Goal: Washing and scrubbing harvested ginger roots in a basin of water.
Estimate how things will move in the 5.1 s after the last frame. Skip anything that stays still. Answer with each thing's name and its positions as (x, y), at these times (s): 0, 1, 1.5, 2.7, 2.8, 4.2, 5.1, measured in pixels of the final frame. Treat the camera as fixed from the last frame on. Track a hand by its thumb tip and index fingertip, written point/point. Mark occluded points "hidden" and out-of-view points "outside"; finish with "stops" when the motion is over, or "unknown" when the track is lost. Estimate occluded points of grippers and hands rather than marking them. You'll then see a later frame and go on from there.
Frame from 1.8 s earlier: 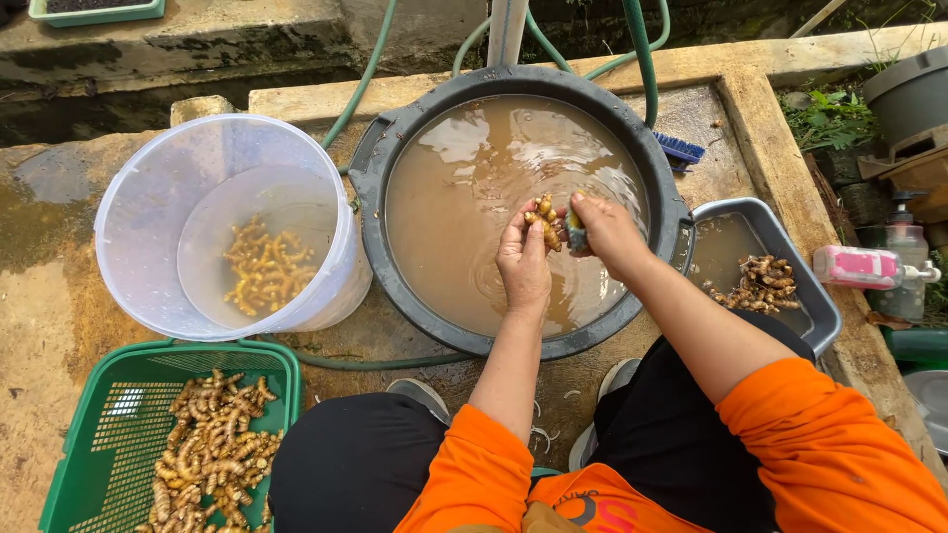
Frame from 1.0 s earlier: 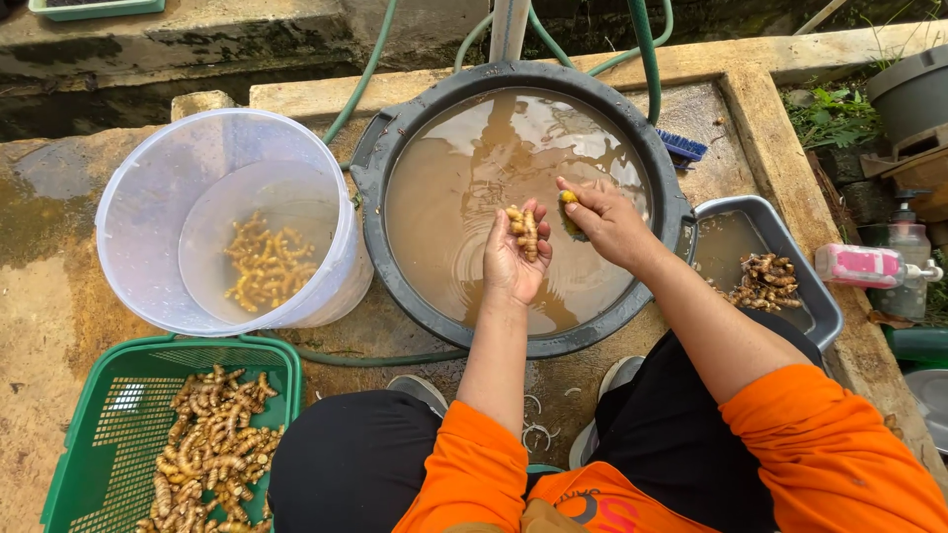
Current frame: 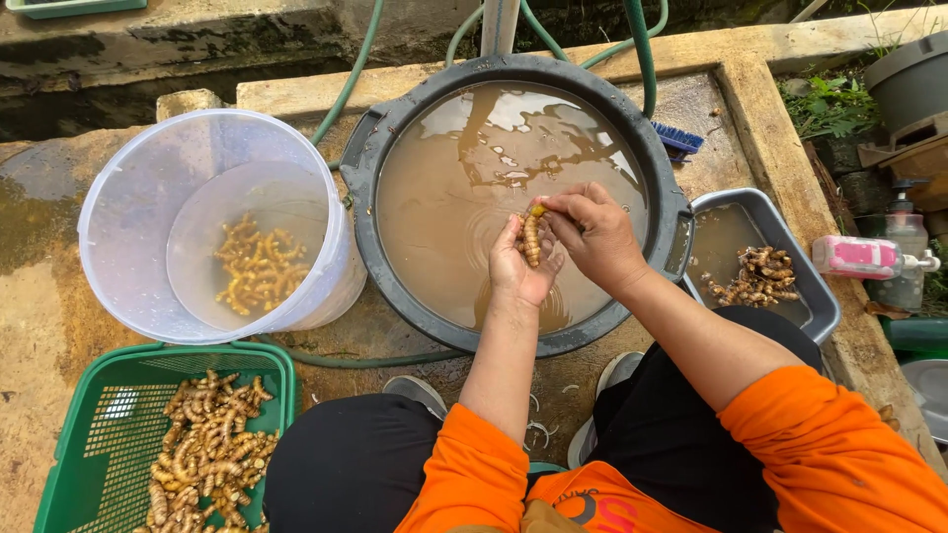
yellow-green scrubbing sponge: hidden hidden hidden hidden hidden (556, 226) (544, 243)
left hand: (513, 216)/(539, 215) (506, 211)/(533, 191) (504, 212)/(535, 191) (526, 224)/(542, 201) (530, 226)/(546, 203) (515, 237)/(514, 227) (524, 247)/(527, 242)
right hand: (549, 219)/(545, 201) (547, 251)/(545, 238) (542, 255)/(538, 246) (566, 224)/(567, 216) (554, 231)/(560, 224) (534, 241)/(547, 225) (538, 244)/(544, 241)

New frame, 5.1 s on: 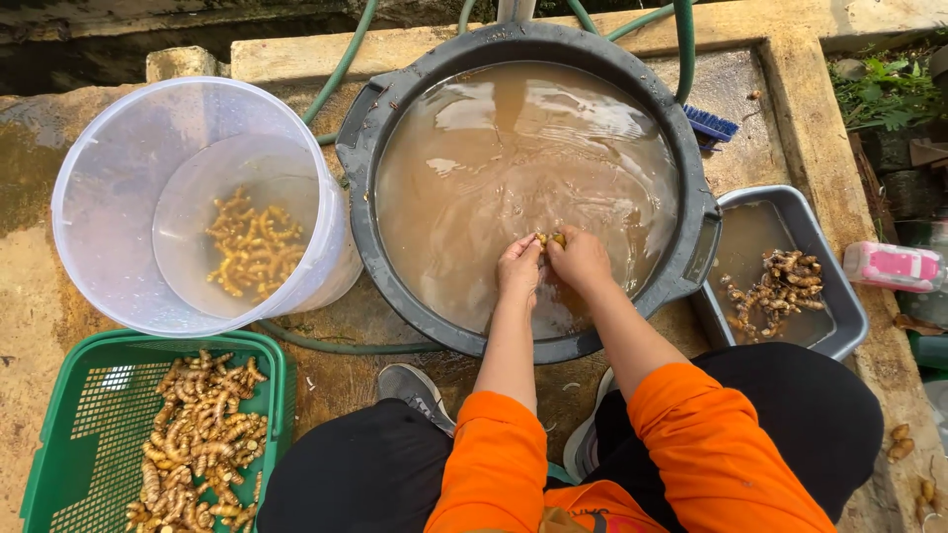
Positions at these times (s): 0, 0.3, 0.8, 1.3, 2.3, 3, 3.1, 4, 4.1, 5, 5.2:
knobby ginger root: (541, 240) (533, 246) (517, 231) (524, 235) (527, 222) (547, 226) (532, 233) (529, 245) (534, 245) (534, 256) (543, 226)
left hand: (537, 240)/(539, 234) (522, 242)/(527, 240) (511, 230)/(512, 226) (517, 234)/(519, 225) (524, 227)/(528, 223) (543, 234)/(541, 220) (526, 235)/(525, 222) (526, 246)/(520, 237) (531, 238)/(532, 229) (542, 261)/(543, 258) (536, 243)/(537, 230)
right hand: (551, 240)/(558, 236) (540, 248)/(544, 244) (541, 263)/(538, 251) (550, 240)/(539, 222) (533, 231)/(537, 219) (556, 211)/(550, 219) (549, 228)/(538, 226) (538, 251)/(536, 247) (544, 233)/(550, 232) (549, 254)/(571, 239) (558, 220)/(551, 213)

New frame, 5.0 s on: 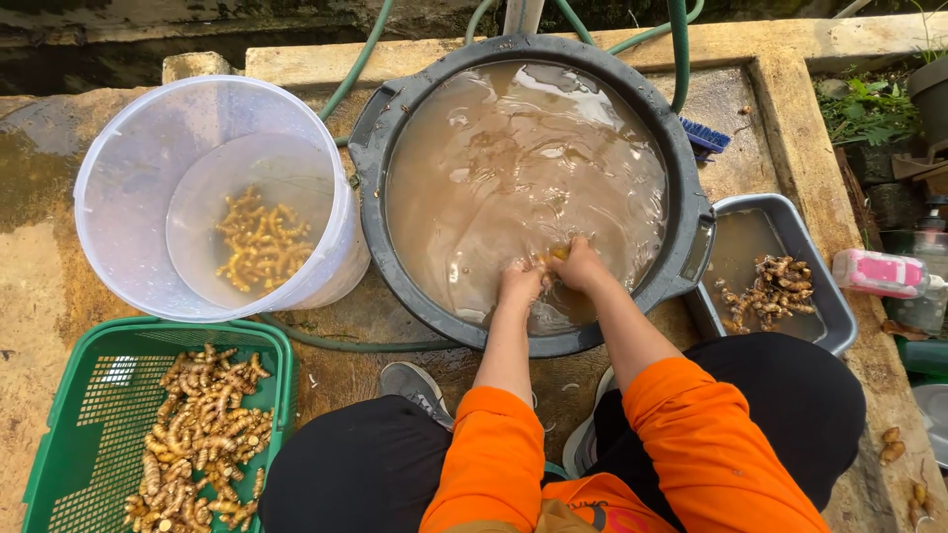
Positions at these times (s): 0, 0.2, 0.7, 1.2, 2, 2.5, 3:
knobby ginger root: (536, 262) (545, 232) hidden hidden (509, 247) (349, 222) hidden
yellow-green scrubbing sponge: (560, 252) (566, 244) (546, 237) (540, 241) (531, 249) hidden hidden
left hand: (544, 267)/(545, 264) (538, 248)/(539, 235) (510, 256)/(517, 241) (509, 243)/(513, 238) (503, 243)/(496, 231) (365, 221)/(333, 211) (485, 225)/(440, 211)
right hand: (551, 259)/(572, 246) (559, 225)/(553, 220) (532, 248)/(534, 235) (510, 264)/(510, 250) (528, 257)/(514, 241) (553, 255)/(564, 233) (605, 224)/(600, 211)

